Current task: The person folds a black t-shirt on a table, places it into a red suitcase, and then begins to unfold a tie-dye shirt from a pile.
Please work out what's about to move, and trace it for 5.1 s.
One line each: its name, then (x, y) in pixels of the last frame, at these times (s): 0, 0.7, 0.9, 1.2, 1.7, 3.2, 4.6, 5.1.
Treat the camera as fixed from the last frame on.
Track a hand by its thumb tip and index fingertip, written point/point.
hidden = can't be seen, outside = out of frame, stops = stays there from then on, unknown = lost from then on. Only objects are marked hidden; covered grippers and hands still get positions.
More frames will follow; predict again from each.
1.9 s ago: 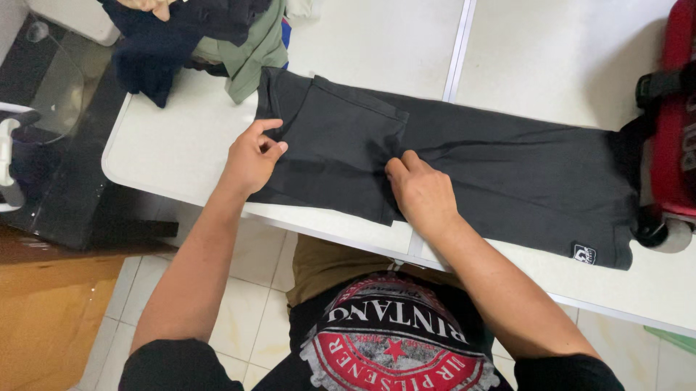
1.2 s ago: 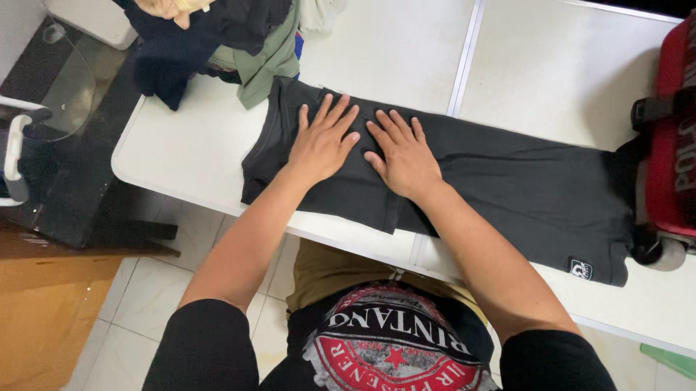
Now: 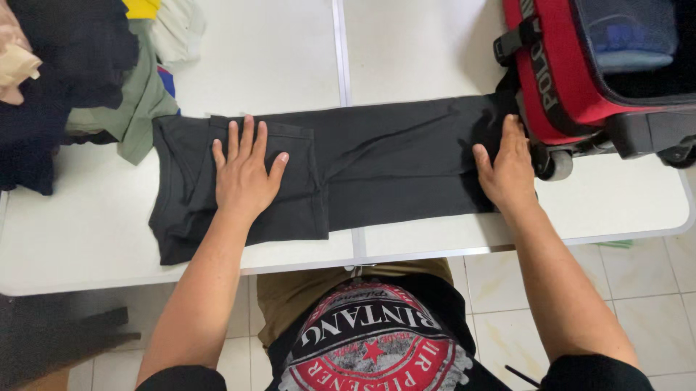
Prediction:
black t-shirt: (337, 172) (346, 177) (343, 177) (342, 176) (338, 176) (351, 170) (345, 183) (339, 155)
left hand: (284, 157)/(261, 126) (279, 167)/(254, 135) (278, 167)/(253, 135) (279, 169)/(254, 138) (278, 169)/(252, 137) (440, 152)/(422, 115) (246, 188)/(247, 161) (230, 161)/(225, 140)
right hand: (468, 150)/(507, 114) (433, 152)/(451, 114) (415, 137)/(426, 106) (504, 134)/(520, 115) (508, 167)/(515, 162) (515, 182)/(545, 182) (483, 164)/(487, 139) (487, 130)/(491, 112)

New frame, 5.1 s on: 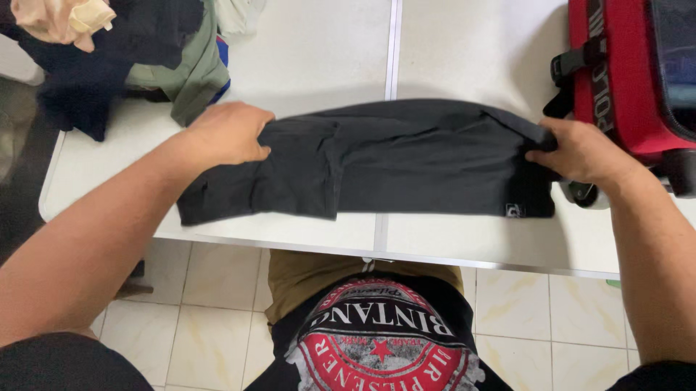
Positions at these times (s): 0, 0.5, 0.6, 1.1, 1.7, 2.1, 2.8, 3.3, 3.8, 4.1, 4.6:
black t-shirt: (372, 161) (367, 93) (372, 113) (370, 142) (377, 146) stops
left hand: (265, 153)/(263, 133) (258, 89)/(259, 91) (269, 125)/(271, 124) (225, 190)/(220, 197) (232, 60)/(205, 54) (165, 77)/(164, 85) (220, 65)/(228, 63) (212, 48)/(212, 41) (191, 155)/(189, 161) (184, 166)/(175, 170) (180, 137)/(175, 130)
right hand: (528, 155)/(535, 136) (531, 121)/(531, 105) (524, 141)/(520, 125) (544, 216)/(534, 201) (491, 133)/(506, 115) (489, 141)/(507, 115) stops

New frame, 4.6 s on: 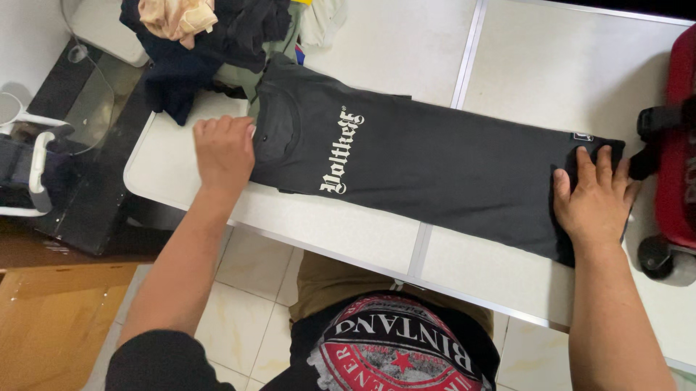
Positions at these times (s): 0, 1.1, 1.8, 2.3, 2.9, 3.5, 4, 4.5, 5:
black t-shirt: (435, 165) (437, 167) (429, 161) (425, 161) (419, 160) (420, 161) stops
left hand: (253, 127)/(250, 120) (333, 54)/(320, 51) (395, 134)/(390, 109) (412, 151)/(406, 122) (411, 153)/(404, 117) (407, 151)/(401, 118) (405, 154)/(400, 121) stops
right hand: (557, 174)/(583, 149) (558, 174)/(585, 148) (561, 171)/(587, 145) (431, 188)/(444, 149) (512, 153)/(543, 124) (565, 167)/(598, 142) (565, 167)/(602, 142) (565, 169)/(601, 145) (565, 173)/(601, 148)

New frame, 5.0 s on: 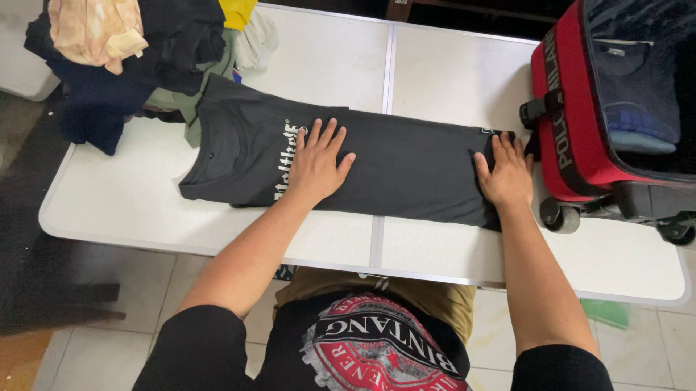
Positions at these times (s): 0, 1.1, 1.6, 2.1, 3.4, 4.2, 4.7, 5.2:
black t-shirt: (364, 163) (373, 186) (367, 179) (363, 182) (360, 189) (366, 206) (373, 82) (353, 121)
left hand: (352, 156)/(341, 128) (368, 187)/(354, 151) (244, 134)/(227, 114) (321, 179)/(314, 149) (293, 175)/(288, 148) (272, 200)/(275, 188) (243, 70)/(241, 53) (268, 151)/(278, 135)
right hand: (476, 156)/(497, 134) (484, 167)/(494, 146) (460, 171)/(476, 149) (447, 179)/(458, 156) (483, 170)/(510, 147) (487, 179)/(494, 166) (513, 97)/(535, 71) (485, 165)/(490, 147)

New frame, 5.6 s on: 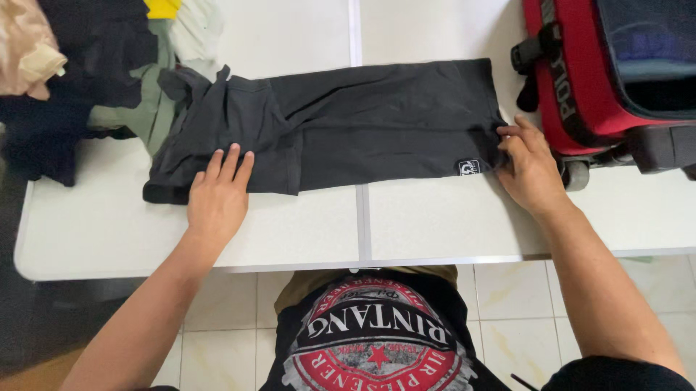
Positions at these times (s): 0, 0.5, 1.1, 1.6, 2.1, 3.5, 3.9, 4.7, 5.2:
black t-shirt: (332, 128) (324, 133) (340, 140) (354, 141) (350, 141) (354, 147) (347, 145) stops
left hand: (236, 185)/(247, 153) (245, 204)/(265, 175) (205, 84)/(178, 74) (204, 84)/(202, 92) (142, 102)/(131, 93) (181, 92)/(169, 87) (190, 100)/(173, 95) (203, 147)/(184, 131) (219, 115)/(224, 108)
right hand: (504, 168)/(504, 149) (475, 193)/(477, 172) (464, 112)/(473, 92) (472, 121)/(475, 96) (471, 119)/(473, 96) (474, 122)/(477, 98) (474, 120)/(477, 96) stops

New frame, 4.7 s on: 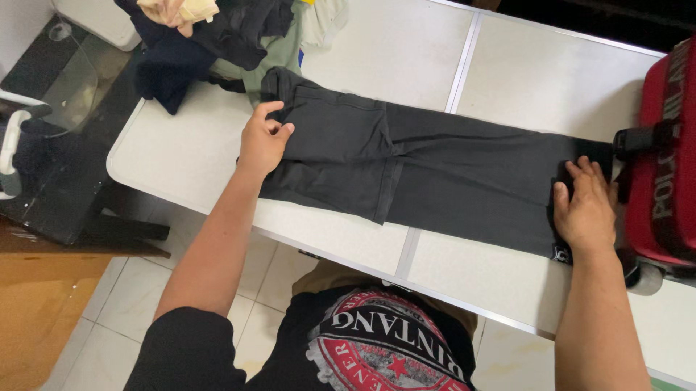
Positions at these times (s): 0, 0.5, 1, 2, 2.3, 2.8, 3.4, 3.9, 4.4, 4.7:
left hand: (291, 128)/(280, 109) (320, 106)/(327, 101) (300, 104)/(291, 77) (367, 125)/(369, 94) (308, 96)/(304, 75) (372, 172)/(362, 130) (375, 181)/(368, 142) (371, 125)/(356, 94) (373, 117)/(353, 87) (489, 156)/(481, 111)
right hand: (558, 187)/(571, 164) (562, 185)/(574, 162) (560, 187)/(573, 165) (562, 188)/(574, 166) (560, 187)/(572, 166) (573, 182)/(586, 165) (570, 173)/(608, 158) (565, 150)/(596, 132) (569, 213)/(601, 190) (572, 217)/(610, 198)

